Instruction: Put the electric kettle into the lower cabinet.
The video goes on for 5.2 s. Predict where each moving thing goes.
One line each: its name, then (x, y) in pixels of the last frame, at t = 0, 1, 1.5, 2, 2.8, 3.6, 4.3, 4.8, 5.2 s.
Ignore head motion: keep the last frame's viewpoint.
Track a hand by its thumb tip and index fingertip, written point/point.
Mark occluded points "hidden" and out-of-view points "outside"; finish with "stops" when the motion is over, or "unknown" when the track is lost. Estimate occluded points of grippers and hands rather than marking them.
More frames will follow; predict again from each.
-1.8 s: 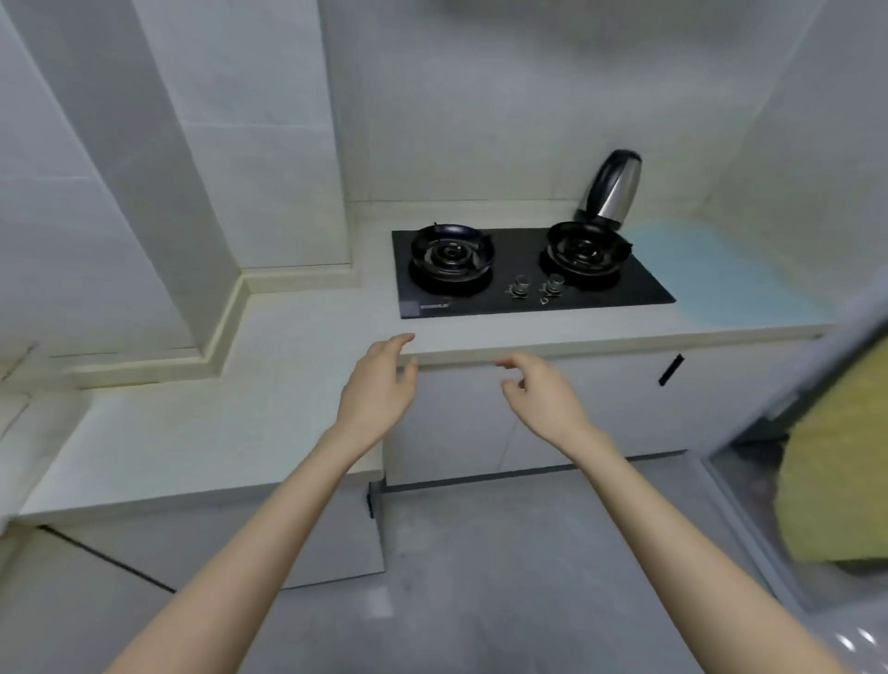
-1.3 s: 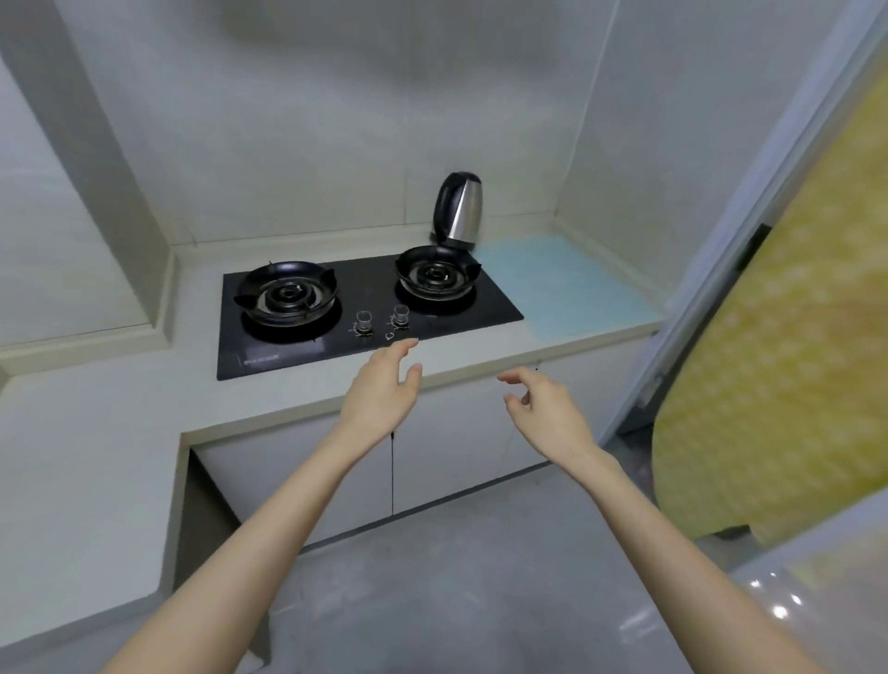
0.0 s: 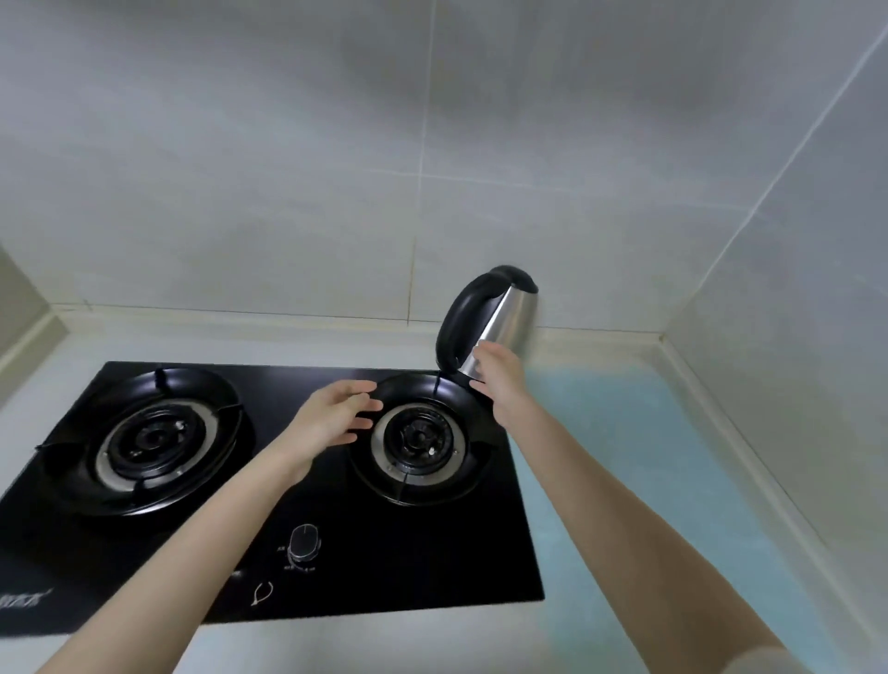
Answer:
stainless steel electric kettle: (491, 320) (483, 311) (352, 380) (84, 591) hidden hidden hidden hidden hidden
left hand: (365, 394)/(376, 384) (401, 397)/(406, 390) (300, 442)/(305, 442) outside unknown
right hand: (474, 353)/(475, 344) (497, 314)/(503, 315) (410, 312)/(425, 353) (105, 487)/(178, 514) unknown

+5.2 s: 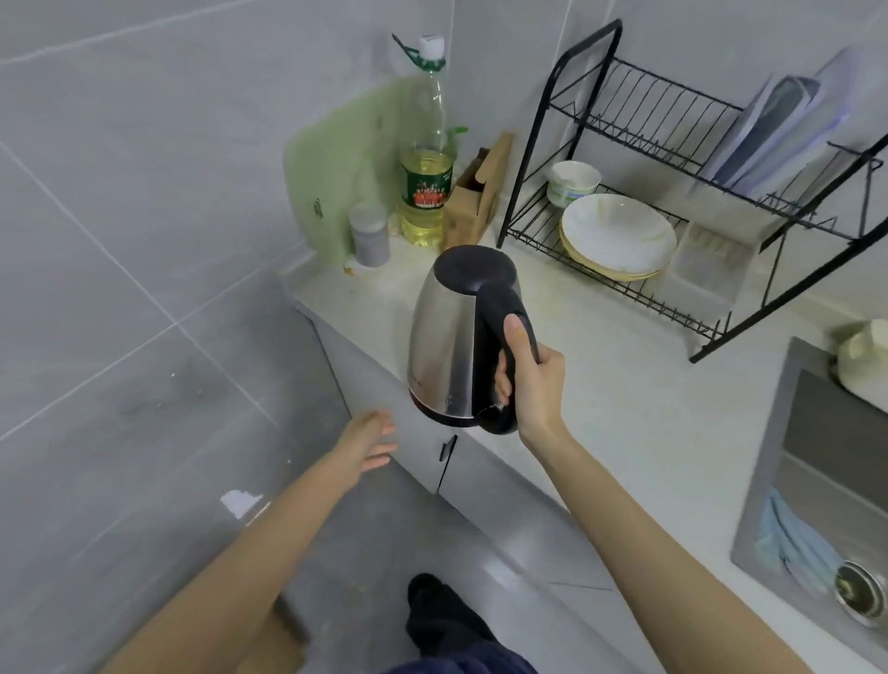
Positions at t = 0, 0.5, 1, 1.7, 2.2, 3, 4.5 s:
stainless steel electric kettle: (463, 338) (468, 299) (476, 314) (355, 445) (293, 498) (298, 490) (383, 414)
white cabinet door with black handle: (372, 392) (372, 392) (378, 405) (333, 417) (280, 434) (259, 414) (249, 396)
left hand: (386, 415)/(392, 414) (434, 432)/(432, 429) (442, 458)/(447, 444) (333, 544)/(323, 509) (209, 486)/(215, 524) (174, 462)/(147, 448) (323, 424)/(326, 418)
right hand: (504, 319)/(507, 379) (511, 304)/(509, 361) (508, 322)/(508, 373) (416, 435)/(428, 491) (338, 486)/(354, 534) (328, 452)/(336, 498) (384, 434)/(396, 425)

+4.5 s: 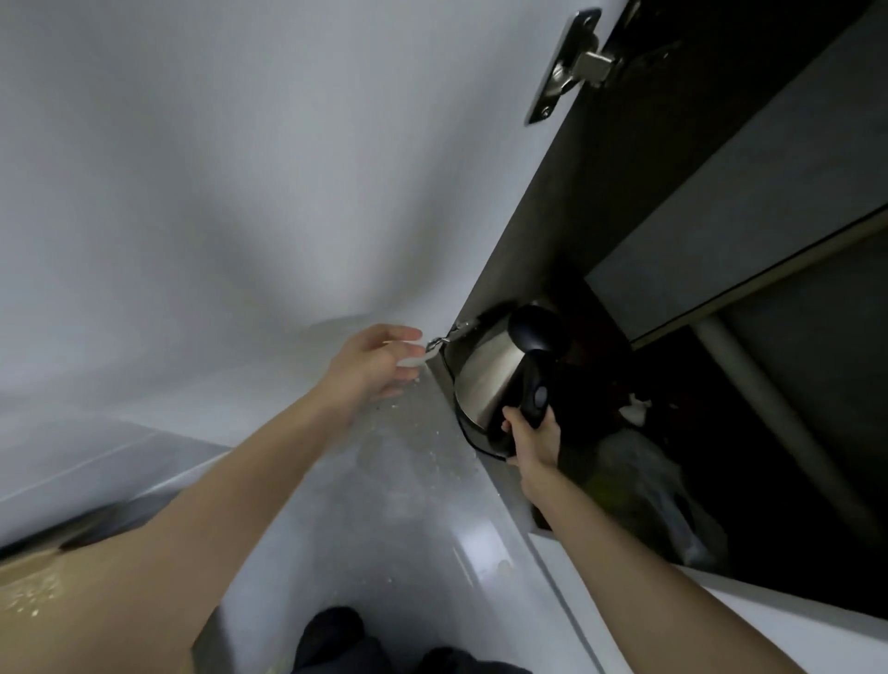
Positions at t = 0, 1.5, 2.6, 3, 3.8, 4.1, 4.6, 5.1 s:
stainless steel electric kettle: (506, 368) (514, 352) stops
white cabinet door with black handle: (271, 202) (297, 162) (605, 365) (616, 338) (574, 318) (570, 330) stops
right hand: (500, 407)/(520, 398) (784, 260)/(734, 244) unknown

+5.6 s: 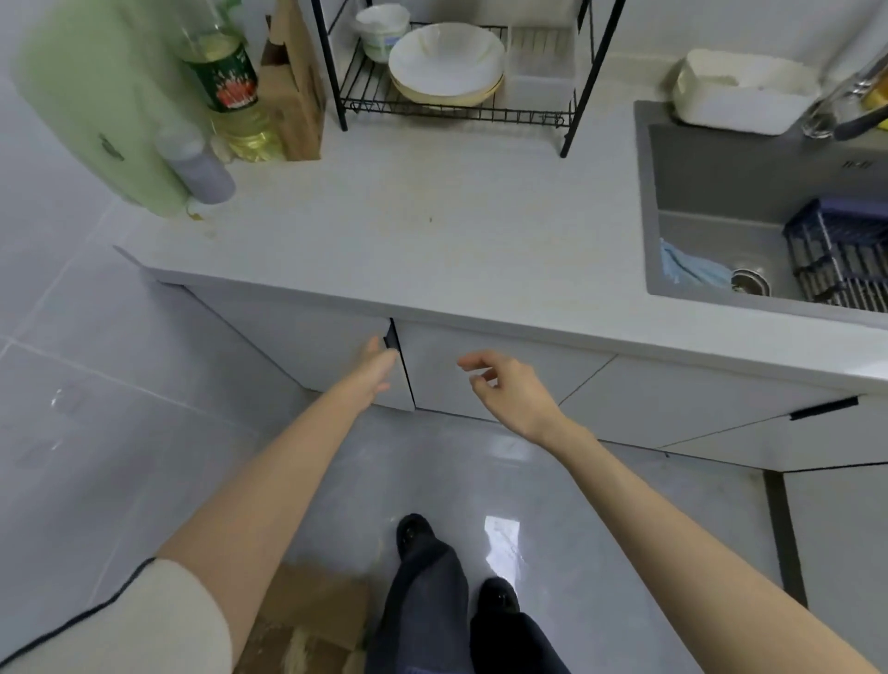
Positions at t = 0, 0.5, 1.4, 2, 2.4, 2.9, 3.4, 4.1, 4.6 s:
white cabinet door with black handle: (308, 343) (325, 348) (237, 403) (221, 399) (197, 406) stops
black power cord: hidden hidden (337, 402) (337, 402) (337, 402) (337, 402) (349, 409) (356, 387) (362, 384)
left hand: (397, 353)/(384, 335) (376, 378)/(380, 355) (162, 489)/(151, 489) (89, 509)/(67, 505) (217, 481)/(215, 476) (328, 409)/(324, 403) (341, 402)/(342, 403) (356, 391)/(349, 376) (354, 393)/(344, 382)
right hand: (479, 373)/(461, 360) (443, 374)/(429, 366) (321, 416)/(319, 420) (292, 430)/(287, 433) (329, 425)/(326, 428) (364, 405)/(358, 405) (371, 396)/(371, 392) (388, 382)/(372, 372) (381, 390)/(376, 376)

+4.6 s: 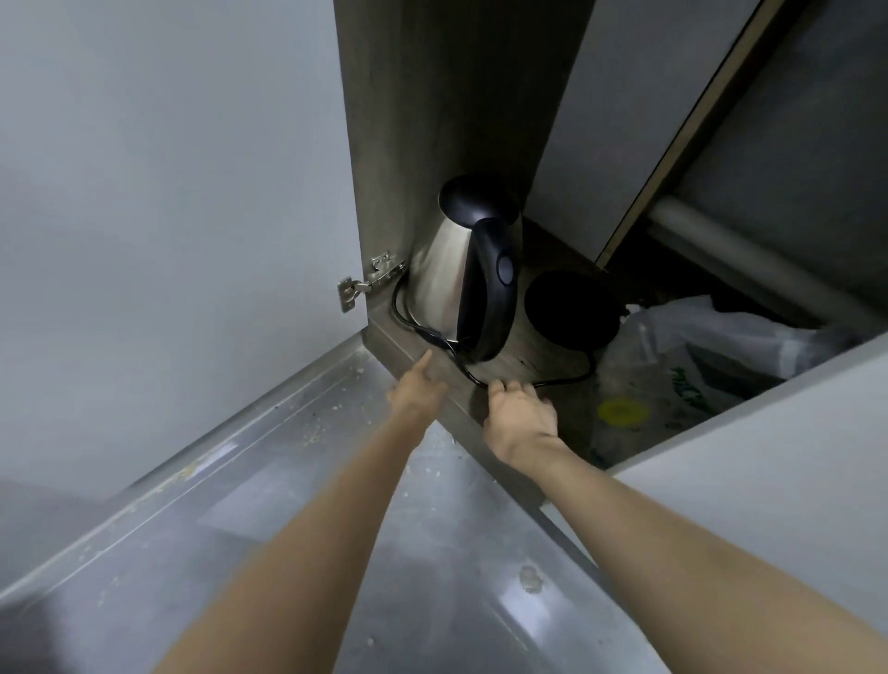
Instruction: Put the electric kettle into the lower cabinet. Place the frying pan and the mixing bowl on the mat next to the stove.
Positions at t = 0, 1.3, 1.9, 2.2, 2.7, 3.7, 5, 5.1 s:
white cabinet door with black handle: (173, 229) outside hidden hidden hidden hidden hidden hidden

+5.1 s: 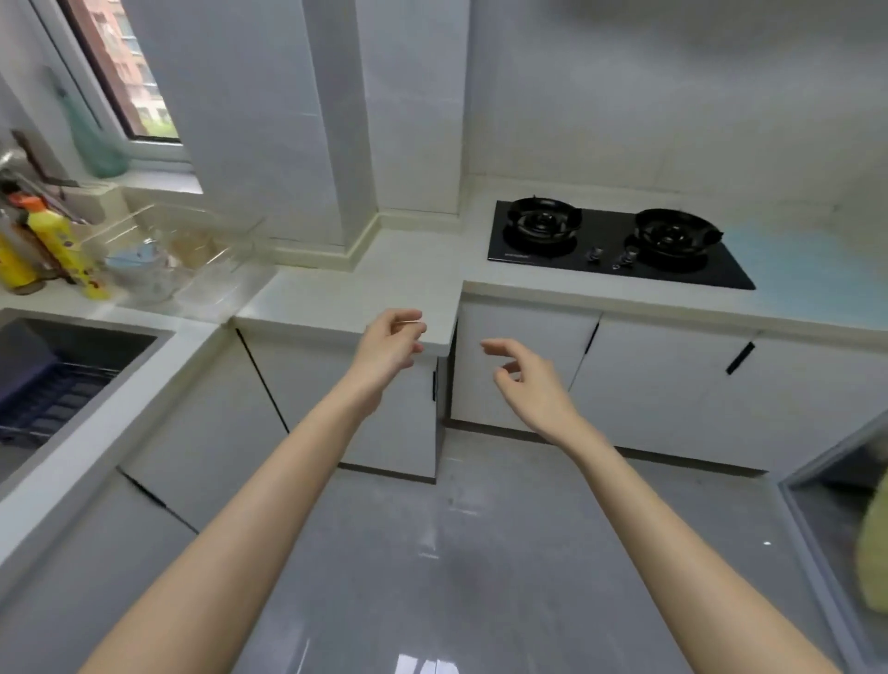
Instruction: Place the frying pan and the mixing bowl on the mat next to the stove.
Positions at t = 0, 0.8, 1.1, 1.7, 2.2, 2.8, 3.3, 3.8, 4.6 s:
white cabinet door with black handle: (513, 333) (513, 333) (513, 333) (513, 333) (513, 333) (532, 341) (535, 341) (538, 343) (483, 369)
left hand: (418, 323)/(419, 313) (618, 226)/(618, 223) (674, 203)/(675, 201) (733, 229)/(733, 229) (631, 288)/(632, 291) (598, 338)/(590, 335) (609, 351)/(597, 344) (606, 327)/(597, 364) (504, 390)/(495, 402)
right hand: (501, 368)/(481, 341) (668, 277)/(652, 256) (720, 256)/(709, 236) (794, 263)/(782, 249) (696, 275)/(679, 270) (668, 300)/(646, 284) (656, 302)/(644, 288) (662, 337)/(644, 332) (575, 362)/(560, 355)

